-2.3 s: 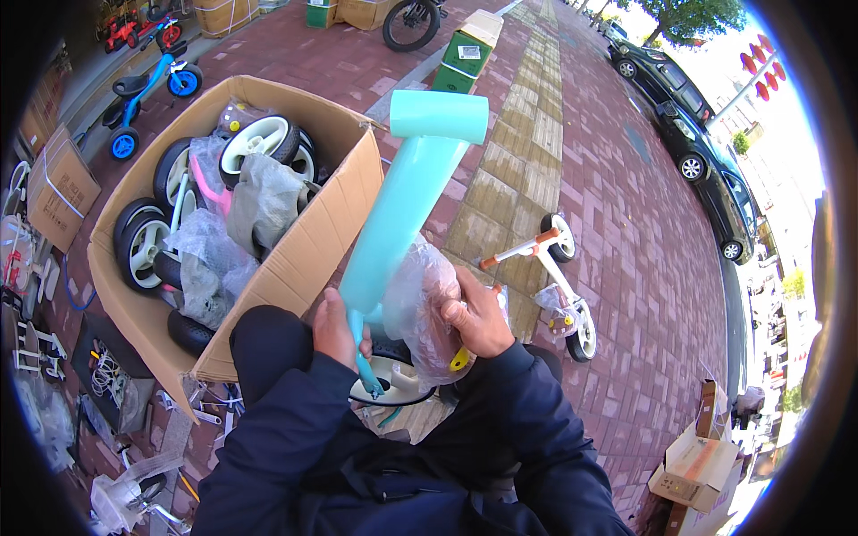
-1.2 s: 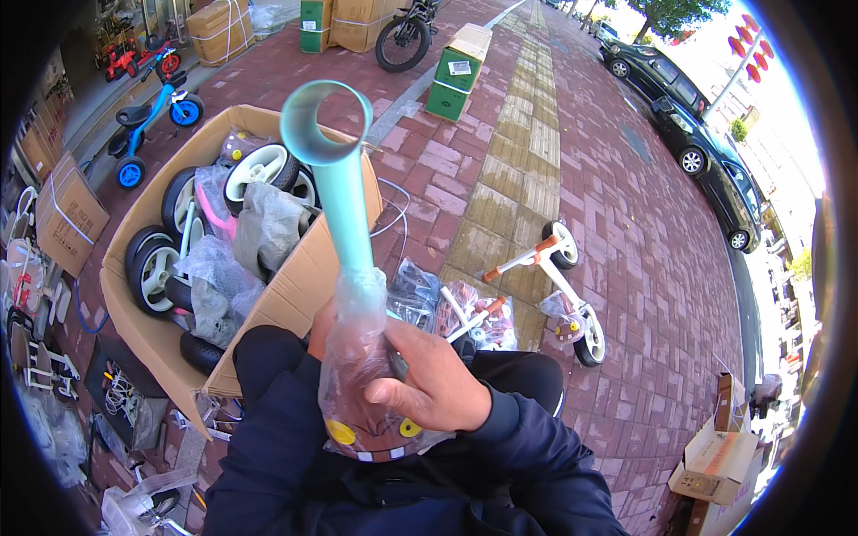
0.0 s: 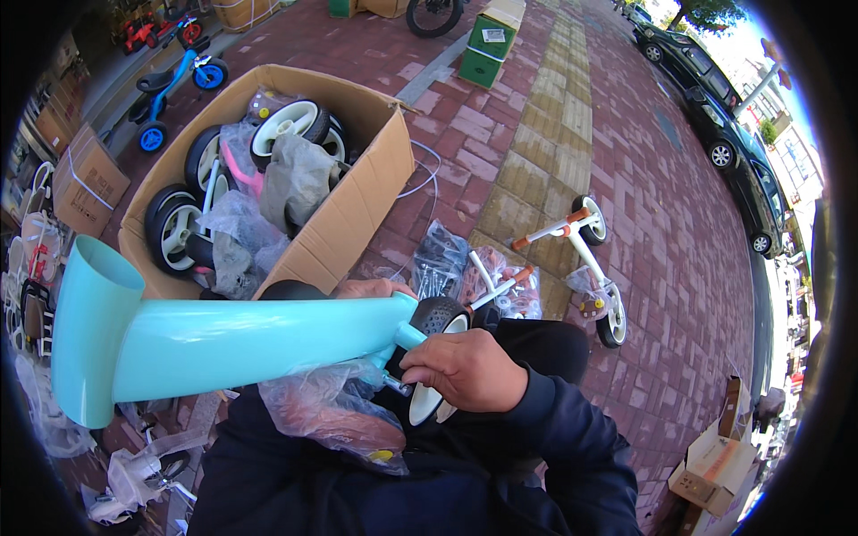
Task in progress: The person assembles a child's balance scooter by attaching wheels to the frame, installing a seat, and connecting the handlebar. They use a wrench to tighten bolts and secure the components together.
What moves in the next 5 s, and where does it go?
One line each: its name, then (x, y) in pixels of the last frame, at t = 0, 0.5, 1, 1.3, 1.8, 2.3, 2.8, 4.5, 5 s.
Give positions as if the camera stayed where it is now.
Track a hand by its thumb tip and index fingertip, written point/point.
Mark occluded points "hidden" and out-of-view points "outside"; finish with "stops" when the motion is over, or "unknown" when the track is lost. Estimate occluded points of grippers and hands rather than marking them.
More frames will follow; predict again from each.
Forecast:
teal bike frame with wrapped seat and rear wheel: (302, 336) (293, 292) (328, 223) (349, 192) (378, 190) (356, 213) (361, 201) (390, 197) (383, 194)
left hand: (377, 288)/(397, 300) (379, 275)/(393, 299) (398, 277)/(411, 291) (374, 250)/(393, 268) (369, 247)/(387, 265) (396, 265)/(411, 284) (345, 240)/(366, 256) (377, 225)/(394, 235) (375, 253)/(391, 263)
right hand: (406, 388)/(412, 371) (409, 363)/(438, 339) (422, 347)/(443, 362) (424, 343)/(421, 319) (402, 291)/(426, 284) (442, 312)/(445, 315) (427, 322)/(402, 297) (451, 350)/(432, 323) (410, 357)/(422, 326)

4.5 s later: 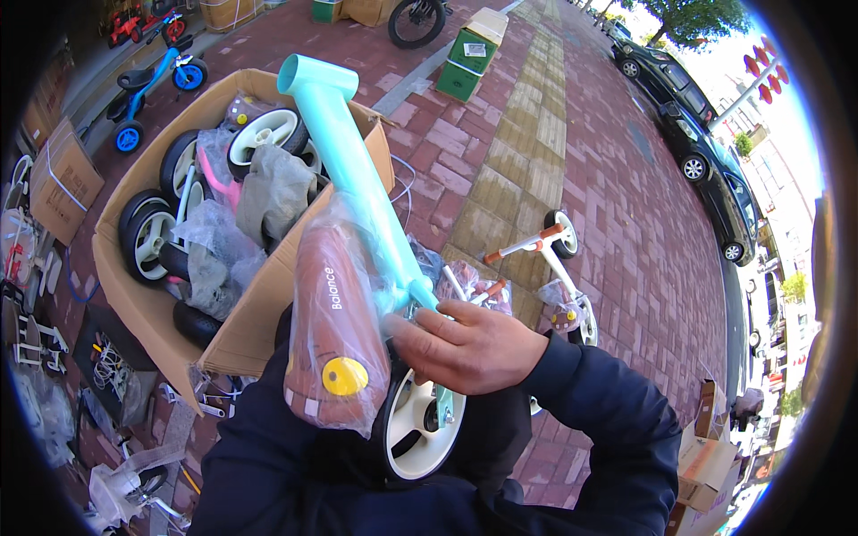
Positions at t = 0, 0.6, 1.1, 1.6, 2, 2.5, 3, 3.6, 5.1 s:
left hand: (356, 242)/(372, 252) (354, 270)/(369, 279) (372, 248)/(385, 258) (383, 238)/(394, 248) (375, 235)/(386, 245) (381, 249)/(394, 258) (380, 233)/(391, 243) (369, 242)/(382, 252) (379, 261)/(389, 272)
right hand: (433, 367)/(415, 342) (394, 376)/(405, 345) (395, 361)/(415, 338) (427, 301)/(430, 280) (425, 317)/(442, 296) (430, 316)/(459, 308) (428, 311)/(449, 314) (411, 362)/(413, 372) (415, 350)/(415, 327)

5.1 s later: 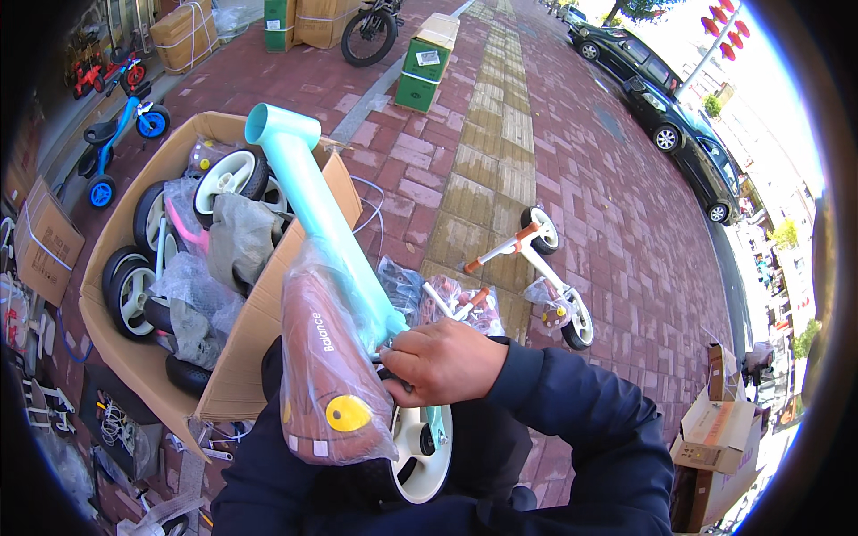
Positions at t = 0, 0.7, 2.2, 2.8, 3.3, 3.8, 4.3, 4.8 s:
teal bike frame with wrapped seat and rear wheel: (335, 248) (340, 253) (388, 271) (368, 295) (347, 324) (337, 326) (365, 292) (365, 292)
teal front fork with wheel: (525, 409) (525, 409) (525, 409) (533, 382) (522, 393) (542, 383) (496, 265) (395, 289)
left hand: (351, 295)/(363, 303) (368, 319)/(371, 323) (357, 320)/(368, 319) (337, 333)/(350, 326) (331, 382)/(335, 368) (310, 366)/(308, 367) (448, 313)/(447, 272) (359, 308)/(349, 305)
right hand: (393, 383)/(390, 360) (391, 327)/(400, 355) (376, 330)/(365, 309) (530, 363)/(539, 366) (492, 415)/(492, 413) (548, 384)/(547, 383) (472, 285)/(470, 272) (485, 369)/(487, 369)

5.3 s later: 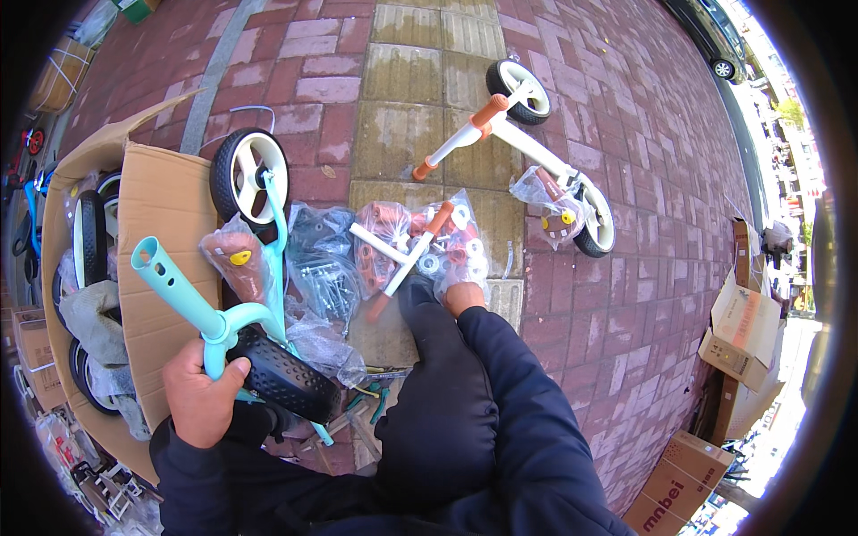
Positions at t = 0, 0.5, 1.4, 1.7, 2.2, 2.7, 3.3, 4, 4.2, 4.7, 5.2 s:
teal bike frame with wrapped seat and rear wheel: (276, 297) (276, 297) (276, 297) (276, 297) (290, 309) (279, 292) (240, 319) (268, 312) (271, 318) (267, 317) (268, 312)
teal front fork with wheel: (248, 335) (272, 356) (246, 426) (239, 452) (279, 400) (329, 403) (319, 421) (347, 388) (353, 383) (332, 381) (336, 375)
white plastic bushing ring: hidden hidden (258, 358) (263, 400) (300, 395) hidden hidden hidden hidden hidden hidden
white plastic bushing ring: hidden hidden (309, 357) (269, 416) (368, 415) hidden hidden hidden hidden hidden hidden
left hand: (240, 365)/(227, 352) (273, 368)/(249, 373) (267, 404)/(252, 401) (291, 409)/(270, 397) (303, 353)/(288, 349) (297, 344)/(286, 336) (263, 355)/(238, 350) (313, 367)/(279, 353) (312, 370)/(280, 363) stops
right hand: (444, 291)/(450, 290) (449, 287)/(446, 271) (246, 371)/(260, 313) (233, 428)/(230, 386) (303, 392)/(317, 372) (310, 368)/(324, 345) (292, 384)/(291, 355) (354, 373)/(350, 344) (358, 364)/(355, 343) (344, 360)/(341, 341) (349, 355)/(345, 337)

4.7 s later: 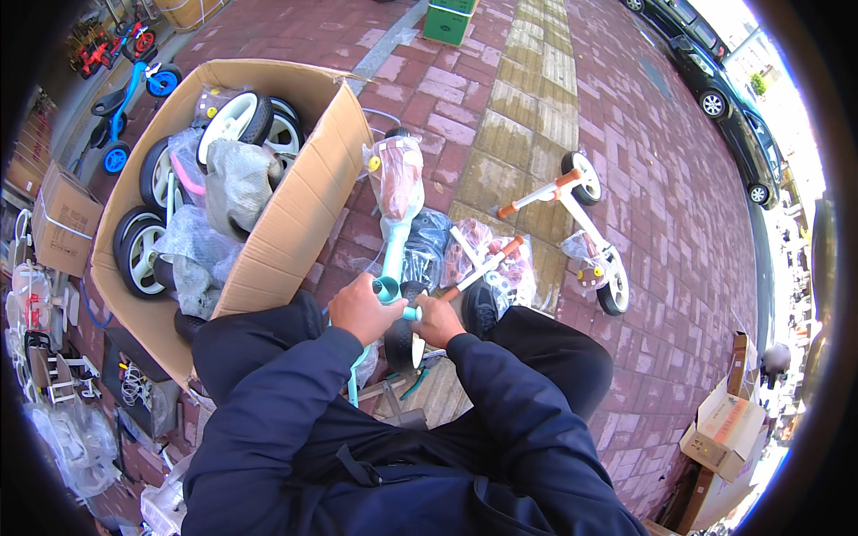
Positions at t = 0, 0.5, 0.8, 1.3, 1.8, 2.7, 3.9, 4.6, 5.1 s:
teal bike frame with wrapped seat and rear wheel: (394, 249) (397, 246) (398, 246) (408, 252) (416, 242) (425, 250) (427, 255) (404, 243) (374, 238)
teal front fork with wheel: (402, 332) (407, 329) (407, 328) (424, 333) (438, 347) (447, 347) (441, 346) (408, 330) (379, 304)
white plastic bushing ring: hidden hidden hidden hidden hidden (445, 291) (448, 301) (401, 280) hidden
left hand: (402, 302)/(375, 292) (405, 300)/(380, 291) (407, 297)/(382, 286) (424, 308)/(398, 299) (446, 305)/(431, 302) (456, 326)/(451, 316) (453, 329)/(449, 315) (401, 289)/(395, 272) (350, 276)/(341, 267)
right hand: (413, 323)/(415, 308) (418, 321)/(420, 306) (419, 319)/(419, 305) (431, 318)/(435, 302) (418, 293)/(426, 270) (434, 296)/(442, 279) (439, 312)/(445, 286) (404, 313)/(415, 283) (443, 321)/(455, 318)

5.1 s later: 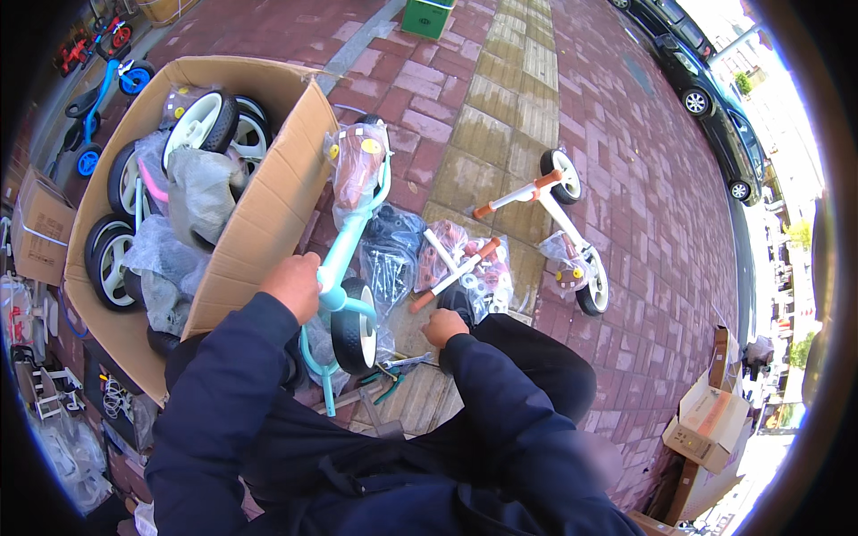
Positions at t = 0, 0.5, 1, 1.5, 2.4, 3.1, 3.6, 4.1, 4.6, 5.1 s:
teal bike frame with wrapped seat and rear wheel: (343, 248) (333, 235) (348, 208) (349, 214) (345, 212) stops
teal front fork with wheel: (351, 315) (341, 297) (352, 289) (356, 272) (355, 265) (352, 265) (348, 270) (350, 262) (341, 276) (343, 269)
white handlebar with orange grips: (457, 273) (458, 275) (463, 220) (368, 143) (345, 134) (350, 133) (343, 130) (348, 130) (334, 132) (339, 131)
left hand: (320, 287)/(311, 278) (294, 279)/(277, 267) (350, 252)/(342, 212) (321, 219)/(311, 223) (301, 207)/(287, 216) (307, 212)/(297, 219) stops
right hand: (418, 325)/(431, 322) (451, 285)/(458, 282) (460, 239)/(452, 229) (446, 277)/(444, 277) (459, 293)/(465, 295) (443, 295)/(444, 290) (438, 298)/(438, 293) (443, 287)/(446, 285) (448, 289)/(450, 279) (442, 295)/(443, 294)

